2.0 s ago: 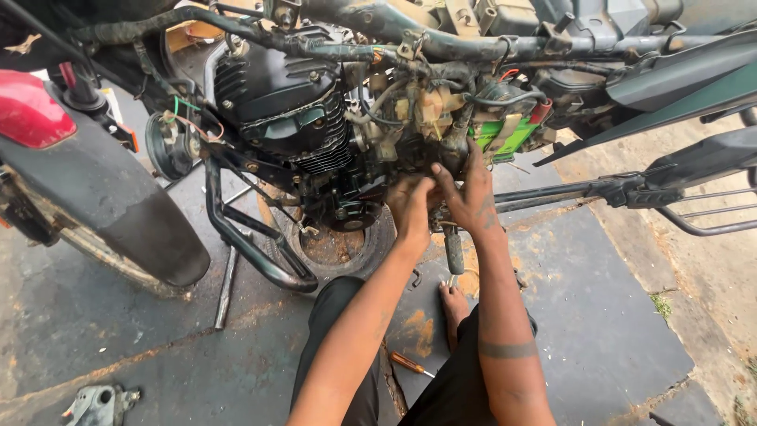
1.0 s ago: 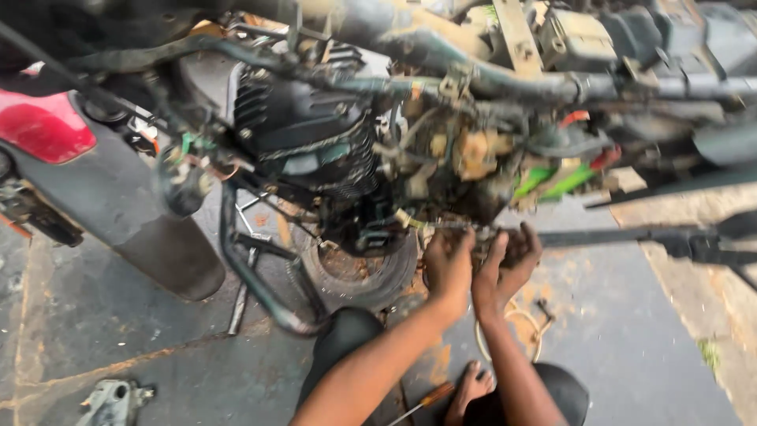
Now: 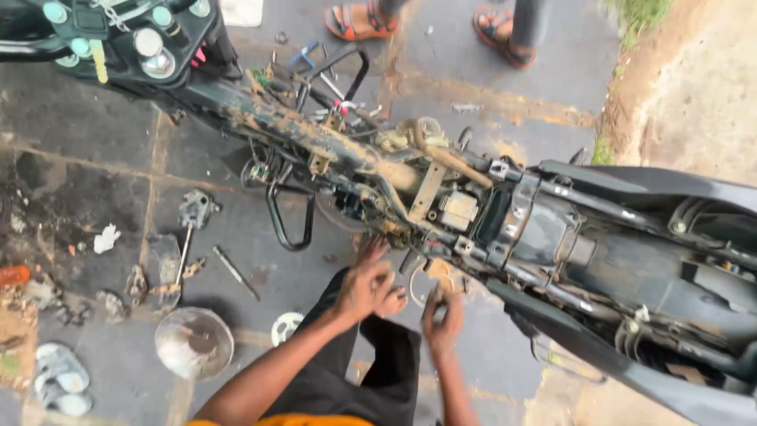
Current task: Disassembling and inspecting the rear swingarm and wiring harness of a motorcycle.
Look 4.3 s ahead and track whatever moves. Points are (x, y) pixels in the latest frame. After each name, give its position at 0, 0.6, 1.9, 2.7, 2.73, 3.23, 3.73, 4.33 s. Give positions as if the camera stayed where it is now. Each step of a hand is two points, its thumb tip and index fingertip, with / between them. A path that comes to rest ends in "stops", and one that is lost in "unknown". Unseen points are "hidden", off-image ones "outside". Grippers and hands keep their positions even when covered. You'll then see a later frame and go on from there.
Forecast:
small round pivot cap: (439, 310) (508, 120) hidden hidden hidden hidden (519, 345) (526, 317)
left hand: (390, 275)/(385, 271) (404, 142)/(402, 123) (399, 125)/(394, 120) (401, 137)/(395, 130) (402, 137)/(395, 130) (407, 147)/(395, 137) outside outside
right hand: (434, 292)/(440, 287) (502, 116)/(503, 110) (486, 169)/(482, 170) (427, 140)/(408, 138) (427, 139)/(410, 137) (430, 159)/(425, 147) (519, 334)/(517, 329) (527, 322)/(531, 315)

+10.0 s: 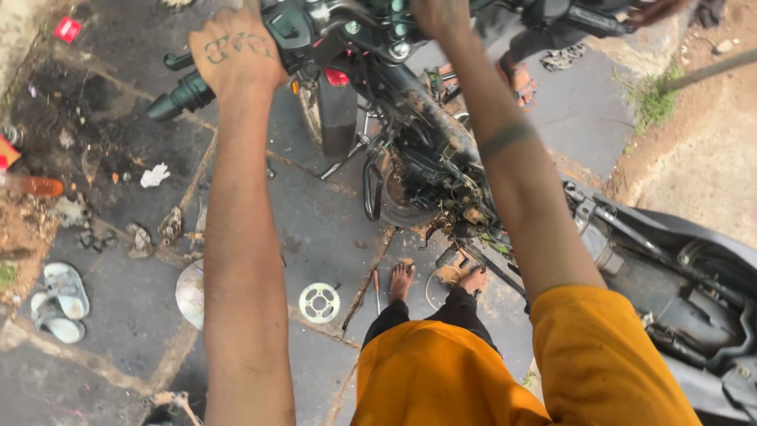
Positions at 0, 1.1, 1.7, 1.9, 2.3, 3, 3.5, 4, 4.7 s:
left hand: (264, 56)/(252, 18) (322, 88)/(292, 19) (342, 401)/(319, 376) outside (280, 422)/(265, 407) (236, 408)/(225, 396) (231, 321)/(222, 312) (231, 325)/(233, 320) (177, 146)/(168, 143)
right hand: (426, 1)/(432, 1) outside outside/(489, 425) outside (449, 385)/(465, 384) (440, 334)/(433, 329) (394, 255)/(404, 249) (374, 192)/(383, 184) (319, 146)/(330, 146)

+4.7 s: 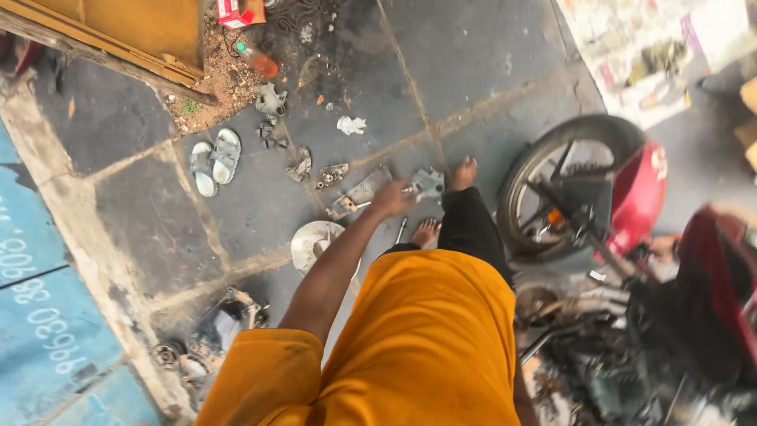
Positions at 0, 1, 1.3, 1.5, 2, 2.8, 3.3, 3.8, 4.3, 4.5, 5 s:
small round pivot cap: hidden outside (566, 25) (541, 69) (507, 111) (647, 129) outside outside outside hidden hidden
left hand: (418, 201)/(409, 182) (385, 54)/(371, 57) outside outside outside outside outside outside outside outside/(747, 212) outside
right hand: (519, 282)/(525, 283) outside (553, 57)/(554, 69) (538, 52)/(536, 68) (509, 98)/(504, 111) (660, 114)/(645, 127) (631, 172)/(622, 170) outside outside (747, 249)/(731, 248) outside/(738, 249)

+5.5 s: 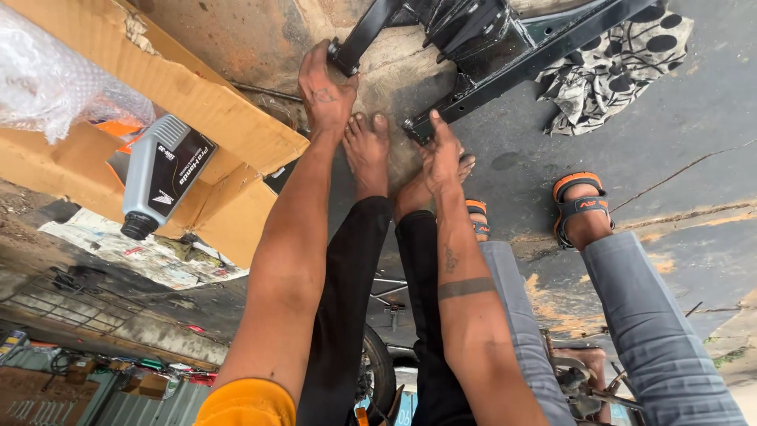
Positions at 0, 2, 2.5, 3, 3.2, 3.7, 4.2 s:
right hand: (438, 118)/(431, 118) outside unknown

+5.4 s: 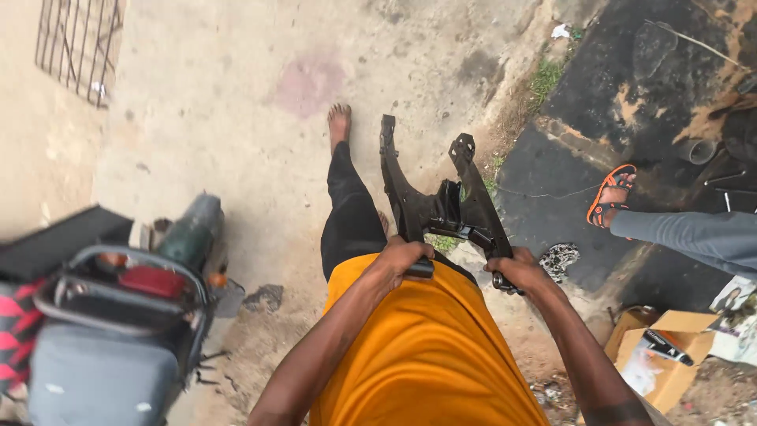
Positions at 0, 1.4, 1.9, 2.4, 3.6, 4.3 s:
black motorcycle swingarm: (447, 221) outside outside outside outside outside
left hand: (433, 247)/(424, 254) outside unknown
right hand: (491, 264)/(496, 268) outside unknown

